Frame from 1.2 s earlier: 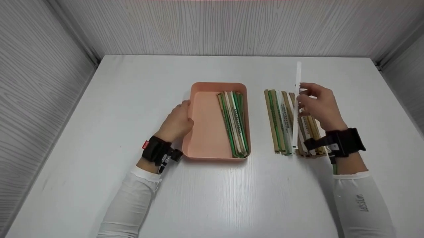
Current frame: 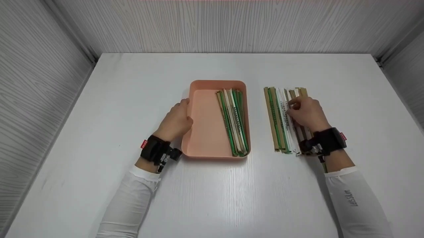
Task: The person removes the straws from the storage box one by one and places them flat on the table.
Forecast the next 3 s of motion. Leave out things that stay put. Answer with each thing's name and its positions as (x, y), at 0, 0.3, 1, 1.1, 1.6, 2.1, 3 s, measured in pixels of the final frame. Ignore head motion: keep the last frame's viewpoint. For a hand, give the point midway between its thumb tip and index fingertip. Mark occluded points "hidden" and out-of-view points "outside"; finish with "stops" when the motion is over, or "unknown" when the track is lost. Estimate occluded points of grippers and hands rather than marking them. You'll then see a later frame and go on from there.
right hand: (284, 104) (284, 105) (269, 96) (258, 95) (219, 101) (216, 102) unknown

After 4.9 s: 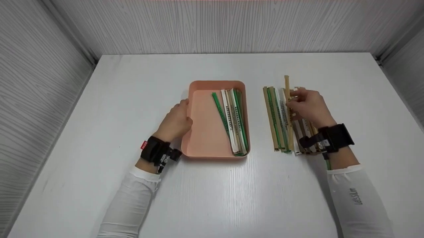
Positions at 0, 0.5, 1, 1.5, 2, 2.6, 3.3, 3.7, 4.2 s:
brown paper-wrapped straw: (290, 114) (284, 119) stops
right hand: (284, 95) (279, 101) (277, 104) (277, 106) (270, 98) (220, 99) (216, 108) (215, 111) unknown

